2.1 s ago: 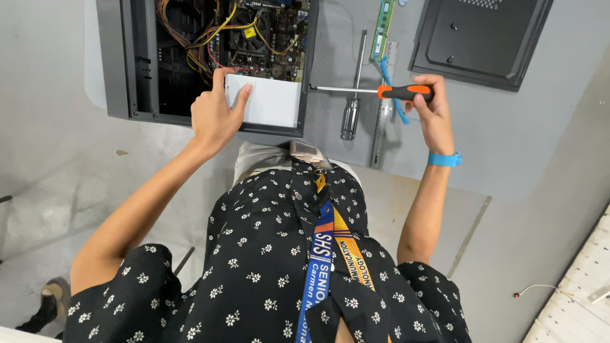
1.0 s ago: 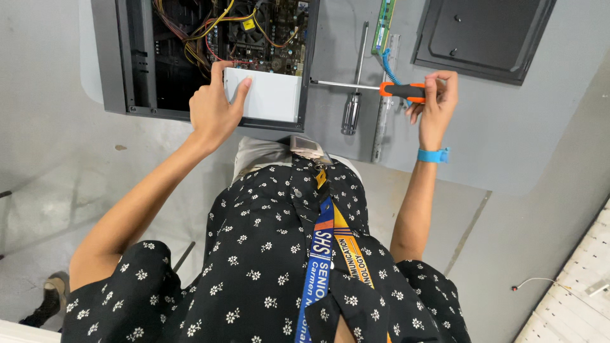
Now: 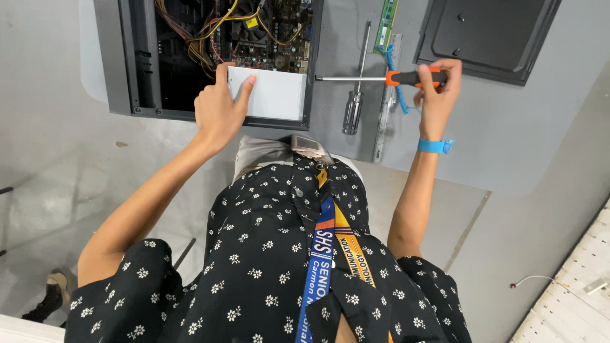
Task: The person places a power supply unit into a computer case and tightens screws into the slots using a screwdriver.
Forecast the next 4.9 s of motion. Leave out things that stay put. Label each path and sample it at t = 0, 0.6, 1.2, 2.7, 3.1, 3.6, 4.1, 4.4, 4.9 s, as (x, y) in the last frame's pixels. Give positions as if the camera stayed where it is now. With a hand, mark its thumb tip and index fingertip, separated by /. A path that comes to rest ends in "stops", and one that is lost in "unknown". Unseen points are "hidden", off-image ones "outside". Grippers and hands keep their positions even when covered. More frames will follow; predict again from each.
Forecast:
orange and black screwdriver: (393, 78) (388, 84) (389, 84) (388, 92) (390, 87) (390, 86) (390, 86) (386, 92) (386, 86)
right hand: (424, 65)/(434, 72) (426, 76)/(430, 77) (438, 73)/(427, 77) (425, 83)/(425, 80) (430, 81)/(422, 89) (427, 92)/(431, 81) (432, 85)/(432, 77) (438, 77)/(431, 79) (428, 78)/(426, 76)

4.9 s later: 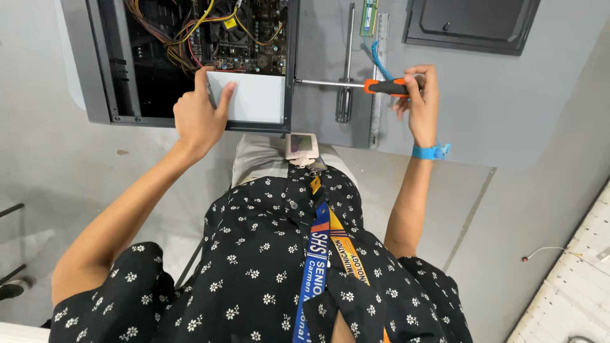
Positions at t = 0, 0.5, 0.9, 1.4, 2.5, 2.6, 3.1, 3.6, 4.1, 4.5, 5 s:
orange and black screwdriver: (371, 86) (373, 84) (372, 86) (372, 87) (369, 94) (370, 96) (370, 92) (374, 85) (376, 79) (376, 77) (382, 76)
left hand: (235, 88)/(211, 75) (236, 90)/(211, 77) (236, 90)/(211, 77) (236, 91)/(211, 78) (235, 90)/(211, 77) (235, 90)/(211, 77) (234, 91)/(210, 77) (241, 98)/(200, 64) (241, 96)/(211, 73) (234, 91)/(212, 74) (225, 90)/(210, 91)
right hand: (411, 76)/(409, 74) (416, 72)/(416, 67) (408, 83)/(408, 77) (409, 83)/(405, 81) (410, 75)/(395, 84) (405, 85)/(391, 84) (401, 79)/(394, 97) (412, 82)/(421, 75) (425, 76)/(448, 53) (421, 73)/(440, 53) (442, 76)/(432, 65)

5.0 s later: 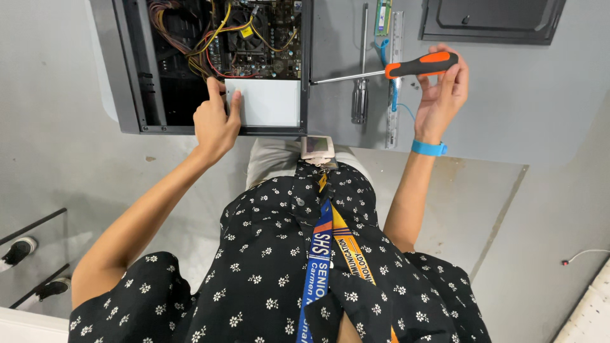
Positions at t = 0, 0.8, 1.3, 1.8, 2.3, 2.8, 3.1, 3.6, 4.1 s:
orange and black screwdriver: (393, 71) (385, 82) (383, 88) (386, 83) (385, 86) (382, 87) (386, 82) (382, 87) (379, 90)
right hand: (456, 68)/(446, 57) (433, 77)/(431, 84) (433, 67)/(424, 104) (429, 64)/(427, 74) (415, 74)/(414, 81) (433, 72)/(414, 83) (420, 92)/(433, 68) (422, 76)/(416, 89) (416, 81)/(407, 82)

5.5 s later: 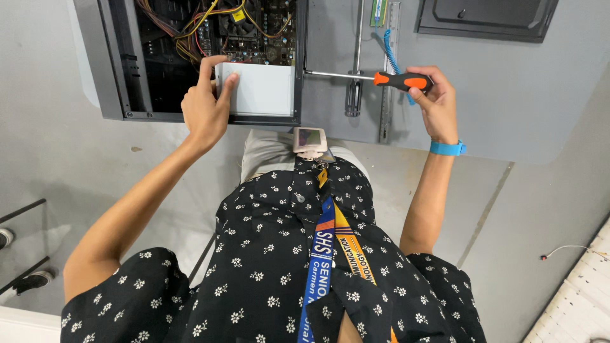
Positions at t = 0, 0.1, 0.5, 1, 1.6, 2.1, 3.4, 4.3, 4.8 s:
orange and black screwdriver: (381, 78) (381, 78) (388, 70) (389, 65) (392, 70) (393, 71) (389, 70) stops
right hand: (410, 86)/(412, 69) (418, 76)/(415, 64) (428, 70)/(434, 45) (435, 54)/(434, 53) (452, 43)/(434, 60) (452, 46)/(442, 59) (422, 69)/(431, 57) (450, 73)/(450, 54) (427, 70)/(432, 54)

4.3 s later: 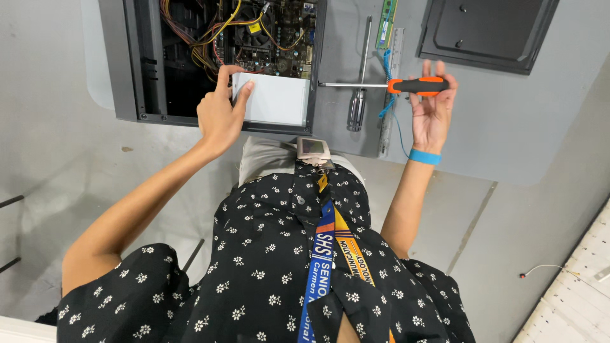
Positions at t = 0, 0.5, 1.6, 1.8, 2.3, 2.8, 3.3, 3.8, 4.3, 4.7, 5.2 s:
right hand: (450, 93)/(449, 76) (428, 89)/(433, 75) (437, 97)/(448, 79) (432, 93)/(433, 78) (433, 93)/(443, 75) (443, 105)/(459, 89) (445, 93)/(450, 81) (443, 65)/(444, 90) (437, 78)/(426, 86) (437, 86)/(442, 86) (436, 72)/(440, 77)

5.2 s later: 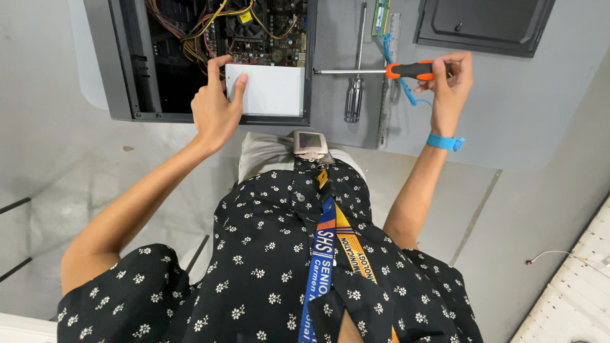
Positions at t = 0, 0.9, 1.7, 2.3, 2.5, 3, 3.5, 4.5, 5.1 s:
left hand: (242, 76)/(228, 63) (242, 78)/(228, 67) (242, 76)/(227, 66) (242, 75)/(229, 67) (243, 75)/(229, 66) (242, 75)/(230, 67) (243, 75)/(230, 67) (248, 80)/(232, 66) (253, 85)/(236, 70)
right hand: (437, 59)/(441, 64) (437, 76)/(429, 73) (422, 89)/(442, 64) (444, 76)/(445, 53) (449, 70)/(446, 62) (451, 73)/(445, 75) (453, 69)/(445, 60) (453, 70)/(450, 59) (447, 71)/(446, 71)

